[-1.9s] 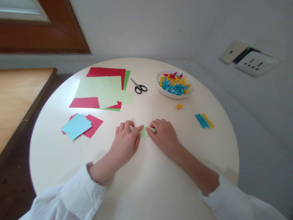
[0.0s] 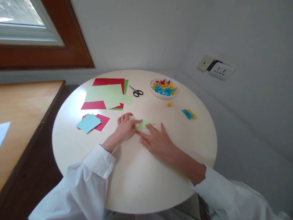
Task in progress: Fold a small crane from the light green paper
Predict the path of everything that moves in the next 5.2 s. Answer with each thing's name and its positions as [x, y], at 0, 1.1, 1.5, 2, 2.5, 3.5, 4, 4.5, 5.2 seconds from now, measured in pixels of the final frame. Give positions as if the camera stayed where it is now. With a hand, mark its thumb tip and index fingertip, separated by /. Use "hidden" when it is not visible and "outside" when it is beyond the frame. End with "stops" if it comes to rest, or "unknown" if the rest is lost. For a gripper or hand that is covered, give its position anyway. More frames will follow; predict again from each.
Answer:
small light green folded paper: [144, 125] [144, 125] [144, 124] [144, 124] [147, 128] [149, 126] [149, 120] [146, 120] [146, 125]
left hand: [134, 124]/[141, 121] [139, 128]/[141, 121] [139, 128]/[138, 115] [140, 130]/[140, 121] [138, 129]/[140, 129] [144, 132]/[149, 132] [139, 125]/[144, 123] [137, 124]/[141, 121] [139, 127]/[144, 126]
right hand: [140, 139]/[136, 132] [151, 132]/[147, 127] [152, 124]/[152, 119] [146, 127]/[147, 120] [150, 122]/[147, 123] [152, 121]/[150, 116] [155, 118]/[155, 116] [155, 123]/[149, 120] [152, 128]/[148, 128]

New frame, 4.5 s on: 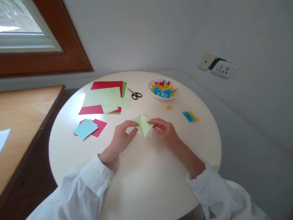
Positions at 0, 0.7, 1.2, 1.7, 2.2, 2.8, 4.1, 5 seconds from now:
small light green folded paper: [143, 125] [144, 130] [144, 132] [145, 130] [145, 131] [145, 127] [143, 125] [143, 125]
left hand: [135, 129]/[138, 126] [137, 132]/[141, 131] [139, 133]/[143, 133] [141, 133]/[141, 130] [142, 133]/[142, 135] [141, 132]/[142, 131] [144, 129]/[140, 135] [144, 130]/[138, 137]
right hand: [153, 128]/[147, 124] [150, 133]/[146, 133] [147, 134]/[144, 133] [144, 133]/[147, 126] [145, 134]/[146, 126] [144, 132]/[144, 122] [145, 127]/[147, 121] [145, 126]/[145, 128]

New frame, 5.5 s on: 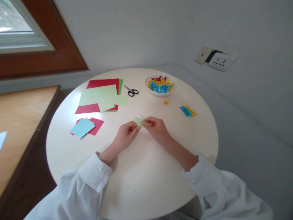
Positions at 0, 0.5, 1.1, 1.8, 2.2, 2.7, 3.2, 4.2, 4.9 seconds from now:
small light green folded paper: [139, 122] [140, 122] [142, 122] [140, 124] [142, 128] [141, 128] [141, 129] [142, 125] [141, 123]
left hand: [141, 127]/[134, 133] [139, 126]/[136, 131] [140, 125]/[139, 129] [141, 125]/[138, 130] [141, 127]/[138, 133] [140, 123]/[137, 130] [139, 124]/[137, 129] [142, 125]/[139, 132] [139, 122]/[137, 122]

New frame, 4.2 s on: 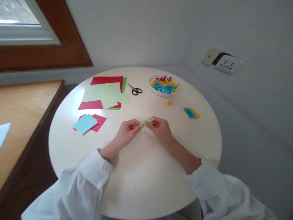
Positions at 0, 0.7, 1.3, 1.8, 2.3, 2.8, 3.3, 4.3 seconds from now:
left hand: [145, 125]/[141, 131] [142, 121]/[140, 121] [143, 124]/[143, 121] [143, 125]/[144, 124] [140, 123]/[142, 124] [142, 125]/[144, 125] [140, 123]/[142, 124] [139, 124]/[142, 125]
right hand: [144, 123]/[147, 126] [144, 125]/[144, 119] [145, 123]/[144, 121] [145, 121]/[145, 122] [142, 125]/[143, 122] [145, 126]/[146, 123] stops

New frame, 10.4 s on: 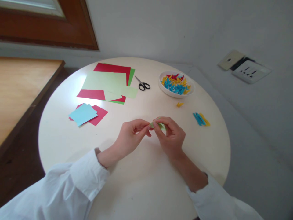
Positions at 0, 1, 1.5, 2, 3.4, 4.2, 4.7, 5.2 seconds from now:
small light green folded paper: [157, 126] [156, 126] [149, 121] [145, 121] [142, 123] [140, 126] stops
left hand: [151, 126]/[153, 130] [151, 126]/[152, 129] [149, 122]/[148, 126] [147, 123]/[146, 124] stops

